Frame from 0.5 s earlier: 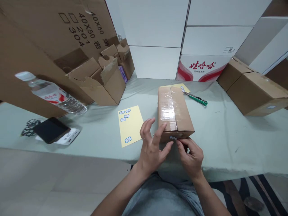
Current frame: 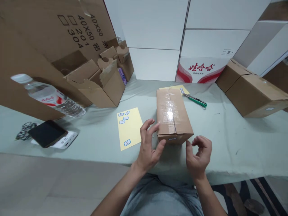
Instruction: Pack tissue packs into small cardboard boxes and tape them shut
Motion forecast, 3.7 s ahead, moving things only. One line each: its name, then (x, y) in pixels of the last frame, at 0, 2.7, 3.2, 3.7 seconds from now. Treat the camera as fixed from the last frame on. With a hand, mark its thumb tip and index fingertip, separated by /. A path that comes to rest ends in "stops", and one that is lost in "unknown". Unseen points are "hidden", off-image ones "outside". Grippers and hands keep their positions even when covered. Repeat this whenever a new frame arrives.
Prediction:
small cardboard box: (174, 115) hidden (258, 103) (258, 103)
left hand: (163, 138)/(160, 124) (163, 112)/(162, 111) (162, 99)/(159, 95) (112, 90)/(98, 72)

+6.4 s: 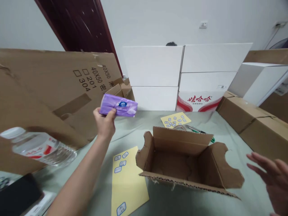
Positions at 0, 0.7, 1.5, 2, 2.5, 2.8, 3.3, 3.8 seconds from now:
small cardboard box: (187, 163) (187, 163) (209, 161) (182, 161) (158, 153) (154, 152) (156, 153) (156, 154)
purple tissue pack: (119, 106) (193, 148) (185, 162) stops
left hand: (116, 103)/(113, 101) (129, 152)/(136, 137) (152, 194)/(155, 160) (152, 178)/(151, 177) (144, 173)/(138, 168) (137, 173)/(131, 169) (140, 175)/(133, 170) (140, 175)/(133, 171)
right hand: (266, 209)/(277, 166) (210, 178)/(201, 139) unknown

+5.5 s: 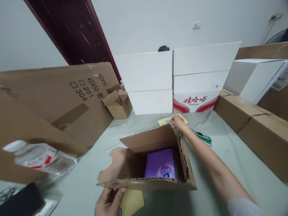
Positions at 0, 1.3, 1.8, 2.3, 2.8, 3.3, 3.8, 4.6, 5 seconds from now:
small cardboard box: hidden (176, 193) (176, 187) (175, 189) (170, 198) (166, 201) (161, 200) (159, 211) (163, 203)
roll of clear tape: hidden (172, 143) (176, 139) (161, 214) (162, 205) outside outside outside hidden
right hand: (170, 121)/(171, 118) (205, 171)/(205, 175) (176, 139)/(176, 138) (187, 181)/(179, 183) (185, 201)/(183, 198) outside/(171, 208) outside/(169, 215) outside/(188, 213) outside/(160, 187)

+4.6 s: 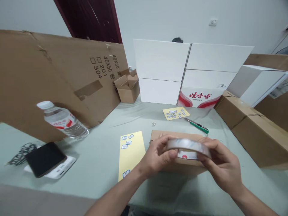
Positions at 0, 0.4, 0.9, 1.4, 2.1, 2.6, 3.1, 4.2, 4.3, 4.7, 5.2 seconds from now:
roll of clear tape: (188, 149) (184, 160) (184, 147) (176, 142) (180, 145) (180, 144) (180, 146) (181, 143) (181, 143) (170, 146) (164, 146)
left hand: (178, 149)/(178, 152) (177, 138)/(178, 146) (186, 166)/(186, 160) (177, 157)/(182, 163) (174, 159)/(181, 163) (174, 158)/(178, 165) (174, 159)/(179, 165) (171, 156)/(176, 154) (165, 151)/(173, 149) (170, 140)/(169, 137) (163, 141)/(163, 137)
right hand: (198, 157)/(198, 154) (196, 173)/(183, 136) (187, 149)/(184, 125) (191, 149)/(187, 139) (192, 147)/(189, 146) (196, 146)/(188, 140) (197, 142)/(193, 147) (193, 136)/(193, 141) (192, 135)/(192, 141) (185, 141)/(187, 145) (190, 143)/(193, 147)

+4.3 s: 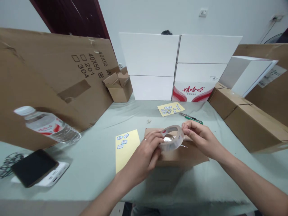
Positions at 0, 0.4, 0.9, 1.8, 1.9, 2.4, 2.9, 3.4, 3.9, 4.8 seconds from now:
roll of clear tape: (171, 137) (160, 142) (153, 143) (163, 142) (157, 142) (153, 146) (154, 142) (155, 140) (154, 142) hidden
green utility knife: (192, 119) (192, 119) (192, 119) (192, 119) (192, 119) (190, 118) (205, 143) (198, 150) (195, 157) (190, 128)
left hand: (159, 147)/(167, 145) (161, 136)/(161, 133) (155, 138)/(156, 133) (162, 136)/(163, 129) (157, 137)/(157, 130) (148, 144)/(149, 142) (152, 137)/(153, 135) (151, 135)/(150, 135) (150, 136)/(149, 136) unknown
right hand: (184, 129)/(185, 135) (179, 135)/(180, 139) (184, 137)/(187, 141) (172, 139)/(173, 127) (177, 137)/(176, 124) (191, 121)/(193, 118) (211, 148)/(206, 138) (206, 161)/(199, 147) (204, 167)/(196, 153) (200, 130)/(197, 124)

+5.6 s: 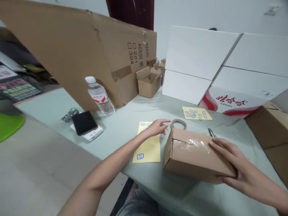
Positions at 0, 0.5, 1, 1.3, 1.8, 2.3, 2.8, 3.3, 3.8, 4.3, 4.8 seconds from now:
small cardboard box: (198, 156) (207, 160) (208, 156) (203, 152) (193, 152) (193, 144) stops
yellow sticker sheet: (148, 145) (148, 145) (148, 145) (148, 145) (148, 145) (148, 145) (152, 140) (154, 139) (151, 163) (152, 153) (153, 153)
blue-edged label sticker: hidden (149, 132) (149, 132) (149, 132) (149, 132) (149, 132) (149, 132) (149, 132) (156, 147) (152, 188) (198, 172)
left hand: (170, 126)/(170, 124) (174, 121)/(172, 118) (169, 135)/(175, 132) outside/(183, 170) (173, 115)/(178, 116) (146, 134)/(148, 129) (144, 126)/(144, 126) (153, 122)/(152, 122) (153, 155)/(154, 152) (151, 144)/(151, 141) (191, 182)/(189, 157)
right hand: (217, 171)/(211, 144) (232, 151)/(217, 139) (234, 156)/(234, 137) (228, 149)/(225, 138) (189, 213)/(192, 198) (170, 196)/(164, 185) (154, 179)/(151, 164) (154, 179)/(152, 166) (158, 158)/(159, 149) (166, 188)/(165, 197) (204, 178)/(201, 181)

